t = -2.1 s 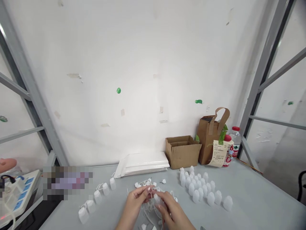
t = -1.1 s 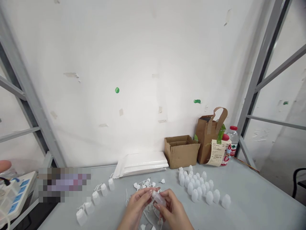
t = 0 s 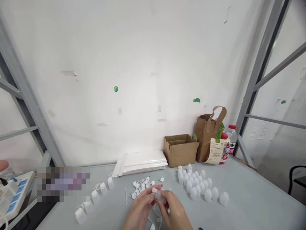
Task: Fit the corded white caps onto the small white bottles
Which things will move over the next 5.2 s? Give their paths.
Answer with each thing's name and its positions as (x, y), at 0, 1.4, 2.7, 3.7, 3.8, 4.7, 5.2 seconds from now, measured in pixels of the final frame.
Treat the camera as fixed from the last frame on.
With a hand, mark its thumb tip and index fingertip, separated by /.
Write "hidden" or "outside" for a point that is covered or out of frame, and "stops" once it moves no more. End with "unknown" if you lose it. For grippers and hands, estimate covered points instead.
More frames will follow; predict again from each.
small white bottle: (160, 196) (157, 200) (158, 202) (157, 198) (156, 199) (156, 199) (159, 191)
left hand: (153, 192)/(158, 187) (153, 195)/(159, 187) (154, 199)/(160, 190) (154, 194)/(158, 188) (157, 196)/(157, 189) (155, 194)/(159, 188) outside/(141, 217)
right hand: (159, 199)/(156, 197) (154, 203)/(158, 206) (155, 204)/(159, 207) (152, 208)/(157, 204) (151, 208)/(154, 204) (154, 206)/(156, 206) (158, 195)/(157, 195)

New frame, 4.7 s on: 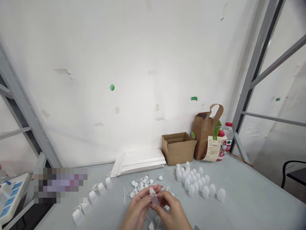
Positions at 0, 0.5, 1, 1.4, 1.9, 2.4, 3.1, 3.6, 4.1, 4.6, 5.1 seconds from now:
small white bottle: (154, 197) (157, 190) (157, 190) (155, 191) (153, 195) (152, 198) (154, 203) (156, 194) (155, 197) (153, 197) (161, 185)
white corded cap: hidden (141, 223) (140, 206) (137, 188) (141, 187) (140, 187) (147, 192) (147, 187) (147, 188) (150, 191) (157, 177)
left hand: (153, 193)/(157, 187) outside/(139, 216) (139, 208)/(139, 206) (141, 189)/(140, 186) (143, 188)/(145, 189) (140, 183)/(142, 183) (149, 190)/(150, 190) (148, 187)/(150, 185) (148, 187)/(150, 186) (147, 188)/(149, 187) (144, 180)/(152, 184)
right hand: (153, 205)/(154, 204) (156, 194)/(155, 194) (154, 195)/(154, 195) (154, 196)/(153, 195) (152, 200)/(151, 199) (150, 204)/(149, 203) (151, 208)/(153, 205) (157, 194)/(154, 197) (154, 198)/(155, 203) (154, 198)/(155, 204) (166, 182)/(159, 193)

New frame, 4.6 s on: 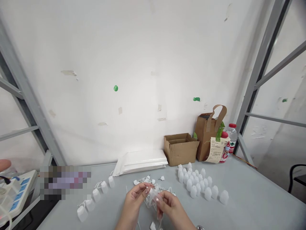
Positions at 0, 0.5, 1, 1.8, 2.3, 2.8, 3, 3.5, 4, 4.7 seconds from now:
small white bottle: (155, 197) (163, 185) (164, 183) (162, 191) (163, 193) (162, 193) (162, 193) (162, 194) (162, 195) (160, 192)
white corded cap: (152, 191) (159, 177) (160, 176) (154, 189) (155, 191) (155, 191) (154, 191) (154, 192) (155, 193) (154, 190)
left hand: (150, 187)/(151, 187) (146, 180)/(154, 184) (152, 186)/(155, 190) (149, 188)/(148, 184) (148, 187)/(146, 183) (149, 187)/(146, 183) (149, 186)/(146, 183) (149, 187)/(146, 184) (150, 188)/(149, 187) (148, 183)/(147, 188)
right hand: (156, 197)/(157, 204) (168, 182)/(161, 193) (169, 180)/(162, 191) (161, 189)/(163, 196) (161, 193)/(165, 198) (161, 193)/(165, 198) (161, 192)/(165, 198) (161, 192)/(165, 198) (159, 193)/(164, 199) (160, 191)/(162, 196)

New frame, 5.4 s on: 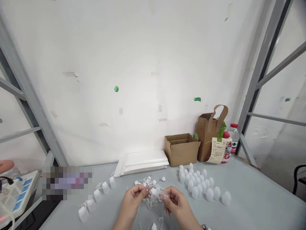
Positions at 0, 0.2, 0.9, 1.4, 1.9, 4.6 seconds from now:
small white bottle: (162, 194) (160, 194) (159, 195) (160, 192) (159, 193) (76, 225)
white corded cap: (154, 192) (153, 190) (151, 191) (153, 189) (153, 190) (73, 220)
left hand: (150, 186)/(150, 194) (144, 180)/(148, 187) (148, 184)/(148, 189) (144, 178)/(149, 183) (149, 185)/(150, 194) (126, 202)/(127, 202)
right hand: (161, 193)/(162, 199) (162, 191)/(161, 198) (159, 193)/(160, 200) (161, 193)/(159, 202) (161, 194)/(160, 204) (182, 171)/(178, 172)

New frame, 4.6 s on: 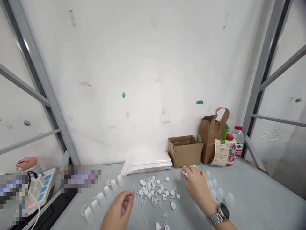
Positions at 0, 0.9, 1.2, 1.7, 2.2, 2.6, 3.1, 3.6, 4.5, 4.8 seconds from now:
small white bottle: hidden (165, 194) (163, 195) (162, 195) (164, 191) (157, 197) (159, 196) stops
left hand: (133, 198)/(133, 198) (153, 207)/(153, 200) (153, 196)/(154, 195) (151, 191)/(150, 195) (151, 191)/(149, 193) (154, 185)/(152, 186) (154, 187)/(156, 185) (153, 189)/(157, 188) stops
right hand: (185, 172)/(182, 173) (166, 187)/(166, 188) (166, 196)/(161, 196) (163, 197)/(162, 195) (162, 187)/(160, 187) (153, 202)/(154, 204) (158, 202)/(159, 201) (158, 201)/(155, 197) (160, 199)/(155, 186) (158, 202)/(155, 198)

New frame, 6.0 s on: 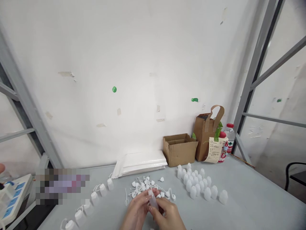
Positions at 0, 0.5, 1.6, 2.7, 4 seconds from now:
white corded cap: hidden hidden hidden (137, 184) (143, 188)
left hand: (150, 195)/(156, 191) (147, 193)/(155, 189) (145, 190)/(151, 189) (141, 189)/(143, 191) (141, 184)/(142, 183)
right hand: (150, 205)/(148, 210) (148, 205)/(151, 219) (148, 205)/(148, 211) (148, 203)/(149, 207) (148, 207)/(154, 207)

